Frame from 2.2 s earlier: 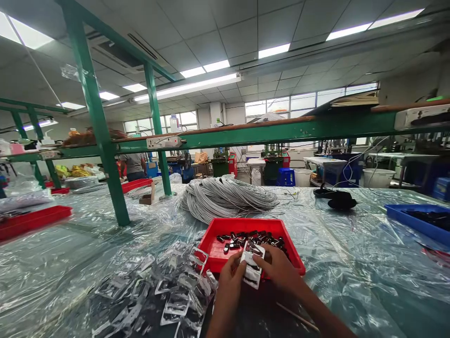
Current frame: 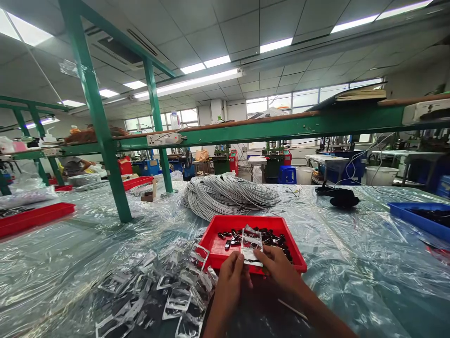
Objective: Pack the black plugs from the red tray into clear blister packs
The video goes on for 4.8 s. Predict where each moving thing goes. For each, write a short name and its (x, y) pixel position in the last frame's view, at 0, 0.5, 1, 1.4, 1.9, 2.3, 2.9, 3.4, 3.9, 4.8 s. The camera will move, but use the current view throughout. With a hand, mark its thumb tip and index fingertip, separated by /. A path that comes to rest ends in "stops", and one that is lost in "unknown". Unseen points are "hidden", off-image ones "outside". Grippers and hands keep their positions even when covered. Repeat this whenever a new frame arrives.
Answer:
thin wooden stick: (294, 310) (294, 310) (294, 310) (294, 310) outside outside (360, 331) (351, 304) (355, 290) (333, 290)
clear blister pack with white card: (252, 248) (248, 253) (238, 247) hidden hidden hidden hidden hidden hidden hidden
clear blister pack with white card: hidden hidden hidden hidden hidden outside outside (307, 336) outside outside
left hand: (245, 253)/(246, 266) (248, 256)/(246, 269) (234, 249)/(233, 260) (230, 246)/(231, 245) (254, 257)/(250, 254) (268, 271)/(266, 272) outside/(321, 329) outside/(306, 325) outside/(304, 328) outside/(304, 325)
right hand: (253, 251)/(258, 264) (250, 258)/(260, 263) (262, 245)/(257, 240) (293, 282)/(290, 285) outside outside (338, 289)/(330, 313) (302, 284)/(307, 317) (310, 283)/(323, 312) (309, 298)/(326, 326)

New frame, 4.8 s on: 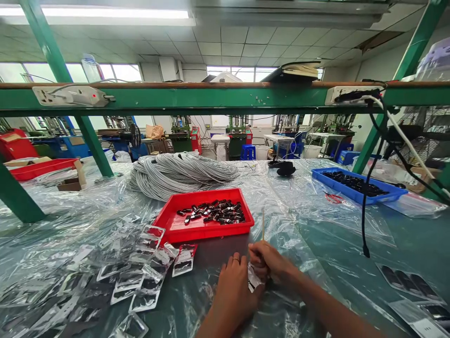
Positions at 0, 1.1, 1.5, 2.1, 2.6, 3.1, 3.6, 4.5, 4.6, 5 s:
thin wooden stick: (263, 233) hidden hidden (244, 267) stops
clear blister pack with white card: (254, 277) (242, 256) (217, 240) (209, 248) (209, 240) (209, 236) (210, 252) (210, 249) (209, 248) (209, 245)
left hand: (259, 286)/(249, 264) (246, 271)/(239, 251) (212, 231)/(215, 234) (208, 235)/(211, 239) (201, 234)/(203, 229) (202, 230)/(207, 233) (210, 237)/(211, 245) (207, 233)/(204, 244) (204, 231)/(203, 242) (207, 231)/(207, 241)
right hand: (252, 245)/(262, 259) (264, 247)/(275, 252) (229, 242)/(218, 231) (210, 237)/(214, 238) (220, 212)/(226, 201) (211, 226)/(210, 229) (209, 245)/(219, 242) (217, 238)/(216, 238) (217, 234)/(214, 234) (213, 234)/(213, 236)

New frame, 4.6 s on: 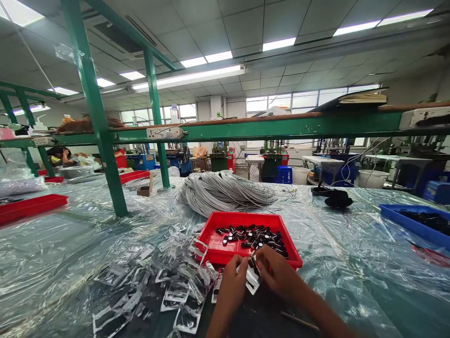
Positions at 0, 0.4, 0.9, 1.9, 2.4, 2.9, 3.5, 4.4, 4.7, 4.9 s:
thin wooden stick: (300, 321) (300, 321) (300, 321) (300, 321) (300, 321) (300, 321) (300, 321) outside outside outside
clear blister pack with white card: (252, 278) (252, 275) (251, 258) (258, 244) (254, 248) (253, 256) (252, 260) hidden hidden hidden
left hand: (248, 257)/(245, 269) (252, 258)/(250, 269) (246, 255)/(245, 259) (251, 254)/(250, 267) (248, 258)/(248, 264) (248, 259)/(245, 267) (249, 267)/(244, 274) (249, 252)/(244, 249) (265, 263)/(259, 258) (280, 280)/(275, 278)
right hand: (260, 264)/(257, 263) (256, 262)/(255, 265) (268, 243)/(270, 236) (262, 243)/(263, 251) (258, 250)/(261, 256) (259, 252)/(268, 251) (260, 268)/(257, 271) outside outside outside

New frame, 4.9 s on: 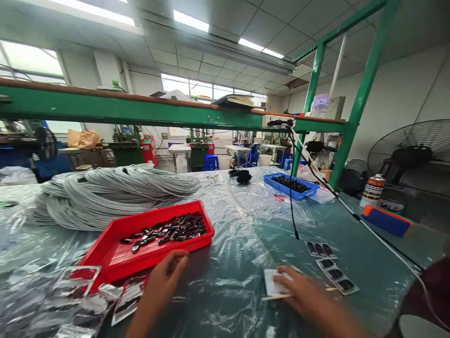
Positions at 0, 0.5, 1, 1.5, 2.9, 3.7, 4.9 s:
thin wooden stick: (281, 297) (245, 266) (209, 236) (212, 242) hidden (215, 236) (201, 267)
clear blister pack with white card: (276, 283) (205, 279) (197, 280) (195, 282) (198, 284) (201, 279) (148, 267)
left hand: (189, 259)/(187, 259) (203, 304)/(197, 271) (208, 297)/(197, 274) (207, 292)/(199, 274) (206, 291)/(199, 275) (206, 288)/(197, 276) (150, 253)/(153, 262)
right hand: (291, 296)/(272, 283) (203, 247)/(207, 255) (198, 240)/(199, 262) (199, 242)/(201, 265) unknown

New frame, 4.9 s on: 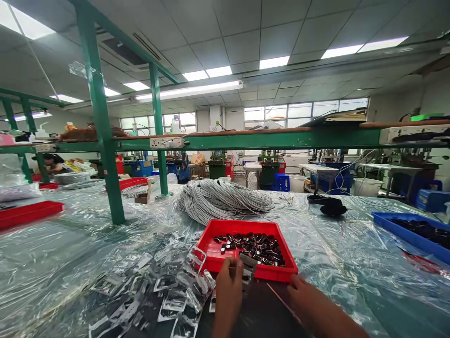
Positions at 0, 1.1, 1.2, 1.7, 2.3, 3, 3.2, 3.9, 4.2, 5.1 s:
clear blister pack with white card: (245, 272) (247, 284) (248, 287) (245, 288) (247, 290) (245, 277) (248, 286) (248, 288) (249, 281) (245, 273)
left hand: (242, 258)/(242, 268) (250, 266)/(248, 273) (250, 266)/(249, 275) (247, 262)/(247, 270) (245, 261)/(245, 272) (249, 261)/(245, 272) (250, 264)/(247, 274) (246, 262)/(243, 277) (245, 263)/(245, 268) (245, 259)/(241, 271)
right hand: (293, 300)/(283, 298) (249, 273)/(251, 273) (251, 273)/(252, 274) (251, 267)/(243, 264) (252, 267)/(244, 262) (248, 265)/(244, 265) (249, 266)/(245, 264) (254, 259)/(253, 261) (262, 249)/(262, 236) (250, 259)/(253, 251)

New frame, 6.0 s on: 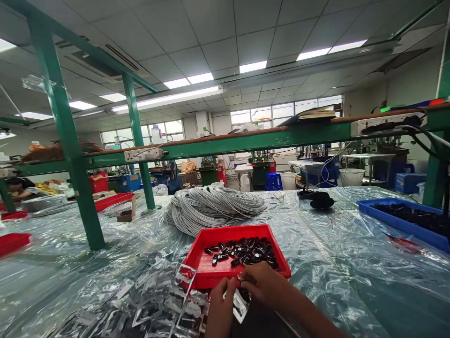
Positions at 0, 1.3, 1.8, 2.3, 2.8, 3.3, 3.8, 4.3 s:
thin wooden stick: (282, 323) (282, 323) (282, 323) (282, 323) (287, 337) outside outside outside
clear blister pack with white card: (240, 301) (238, 266) (240, 273) (194, 261) hidden hidden hidden hidden
left hand: (235, 276)/(232, 293) (234, 276)/(235, 288) (240, 281)/(239, 295) (193, 266)/(197, 274) (269, 317)/(266, 325) outside (279, 330)/(283, 337) unknown
right hand: (245, 285)/(243, 284) (238, 266)/(241, 270) (237, 288)/(244, 286) (253, 253)/(251, 239) outside outside outside outside

